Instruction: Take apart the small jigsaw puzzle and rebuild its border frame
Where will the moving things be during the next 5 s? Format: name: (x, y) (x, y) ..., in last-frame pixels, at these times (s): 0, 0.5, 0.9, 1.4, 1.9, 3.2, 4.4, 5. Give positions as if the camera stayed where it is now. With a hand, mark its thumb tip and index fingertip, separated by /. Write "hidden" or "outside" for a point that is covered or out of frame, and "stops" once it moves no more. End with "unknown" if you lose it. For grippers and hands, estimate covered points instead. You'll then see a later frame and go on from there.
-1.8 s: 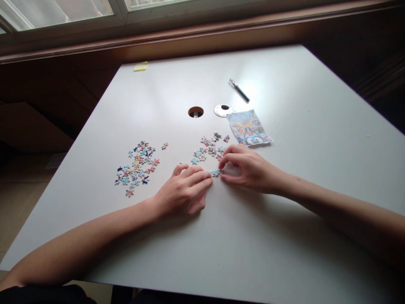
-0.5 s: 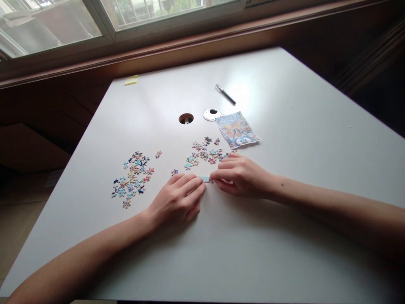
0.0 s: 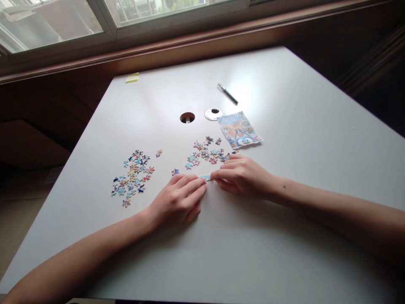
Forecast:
light blue and orange corner puzzle piece: (191, 159) (191, 159) (191, 159) (191, 159) (191, 159) (191, 159) hidden (181, 168)
light blue edge puzzle piece: (189, 165) (189, 165) (189, 165) (189, 165) (189, 165) (188, 166) hidden (171, 171)
left hand: (199, 198)/(209, 189) (198, 198)/(209, 190) (197, 199)/(206, 194) (197, 198)/(202, 195) (196, 197)/(203, 193) (187, 171)/(186, 164) (181, 168)/(186, 162) (179, 168)/(182, 170)
right hand: (219, 179)/(216, 182) (220, 173)/(217, 175) (221, 158)/(215, 150) (220, 158)/(217, 154) (224, 171)/(218, 170) (228, 164)/(226, 166) stops

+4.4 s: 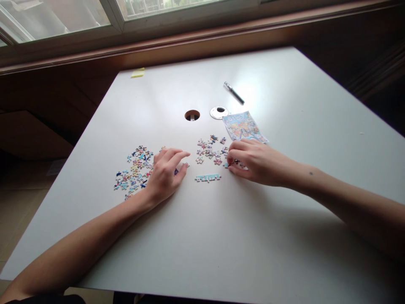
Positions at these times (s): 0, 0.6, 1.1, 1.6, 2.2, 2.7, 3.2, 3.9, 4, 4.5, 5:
light blue and orange corner puzzle piece: hidden (185, 165) (213, 187) (213, 183) (223, 175) (222, 177) (221, 177) (224, 177) stops
light blue edge puzzle piece: hidden (175, 167) (175, 167) (175, 167) (175, 167) (175, 167) (175, 167) (180, 170) (181, 170) (185, 172) (188, 176)
left hand: (185, 165)/(190, 159) (183, 165)/(186, 167) (214, 191)/(211, 188) (215, 189)/(215, 181) (207, 205)/(217, 188) (207, 205)/(217, 189) (206, 205)/(218, 190) (178, 170)/(179, 173) (179, 170)/(182, 175) (181, 171)/(187, 168) (183, 176)/(188, 171)
right hand: (232, 166)/(232, 166) (231, 166)/(232, 164) (219, 193)/(219, 193) (220, 190)/(217, 187) (232, 177)/(233, 176) (228, 179)/(231, 179) (231, 178)/(234, 184) unknown

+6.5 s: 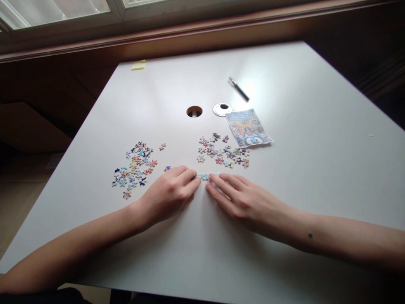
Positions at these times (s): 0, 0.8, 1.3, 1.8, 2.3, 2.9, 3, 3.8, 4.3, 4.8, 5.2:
light blue strip of joined puzzle pieces: (205, 177) (205, 177) (205, 177) (205, 177) (205, 177) (205, 177) (205, 177) (205, 177) (209, 180) (210, 171) (212, 171)
light blue and orange corner puzzle piece: (226, 178) (226, 178) (226, 178) (226, 178) (226, 178) (226, 178) (226, 178) hidden hidden (216, 170) hidden
teal and orange edge puzzle piece: hidden (227, 165) (219, 179) (211, 188) (211, 187) (230, 168) (228, 172) (216, 185) (216, 179) stops
left hand: (195, 186)/(197, 187) (189, 182)/(200, 183) (193, 183)/(197, 182) (209, 197)/(209, 186) (206, 193)/(207, 185) (200, 188)/(206, 185) (202, 190)/(210, 186) (210, 192)/(216, 189) (208, 193)/(213, 184) (199, 194)/(208, 184) (199, 193)/(209, 186)
right hand: (226, 196)/(211, 186) (233, 164)/(231, 165) (222, 178)/(221, 179) (215, 188)/(216, 187) (215, 188)/(215, 185) (233, 170)/(221, 167) (233, 174)/(219, 173) (220, 193)/(219, 188) (228, 182)/(224, 181) (227, 179)/(224, 178) (226, 179)/(222, 178)

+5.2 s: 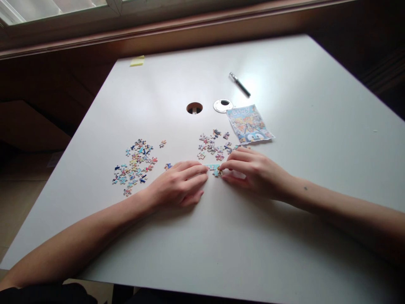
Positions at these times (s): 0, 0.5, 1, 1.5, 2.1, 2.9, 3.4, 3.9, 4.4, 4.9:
left hand: (199, 189)/(210, 182) (199, 189)/(211, 182) (200, 190)/(210, 182) (203, 193)/(216, 177) (204, 195)/(215, 175) (203, 193)/(217, 176) (199, 187)/(210, 183) (195, 182)/(202, 181) (185, 170)/(185, 175) (180, 180)/(178, 182)
right hand: (227, 174)/(223, 174) (226, 174)/(223, 175) (226, 173)/(223, 174) (226, 176)/(225, 177) (225, 178)/(221, 178) (226, 180)/(221, 180) (227, 179)/(220, 179) (231, 176)/(230, 179) (240, 148)/(238, 150) (250, 138)/(244, 138)

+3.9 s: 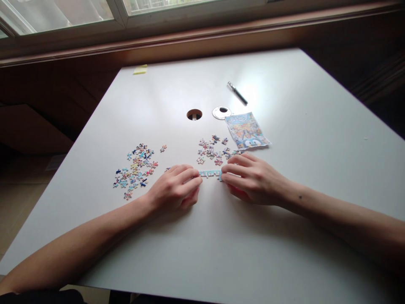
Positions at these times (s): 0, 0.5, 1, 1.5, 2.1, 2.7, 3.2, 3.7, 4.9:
left hand: (195, 187)/(201, 185) (185, 175)/(185, 179) (180, 184)/(178, 186) (179, 186)/(176, 187) (179, 182)/(177, 184) (187, 219)/(185, 223) (188, 224)/(189, 225) (182, 231)/(184, 227) (215, 152)/(214, 153)
right hand: (229, 181)/(228, 184) (238, 154)/(236, 155) (248, 144)/(242, 144) (247, 146)/(239, 146) (256, 143)/(247, 141) (252, 145)/(245, 146) (236, 220)/(233, 225) (240, 219)/(239, 226) (237, 213)/(236, 217)

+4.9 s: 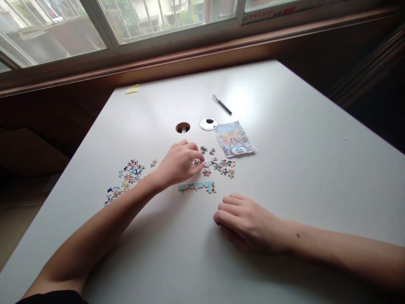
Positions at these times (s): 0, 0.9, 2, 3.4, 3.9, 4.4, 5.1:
pale multicolored puzzle piece: (199, 162) (175, 168) stops
left hand: (202, 164)/(202, 164) (174, 163)/(176, 166) (197, 157)/(201, 157) (147, 169)/(145, 171) stops

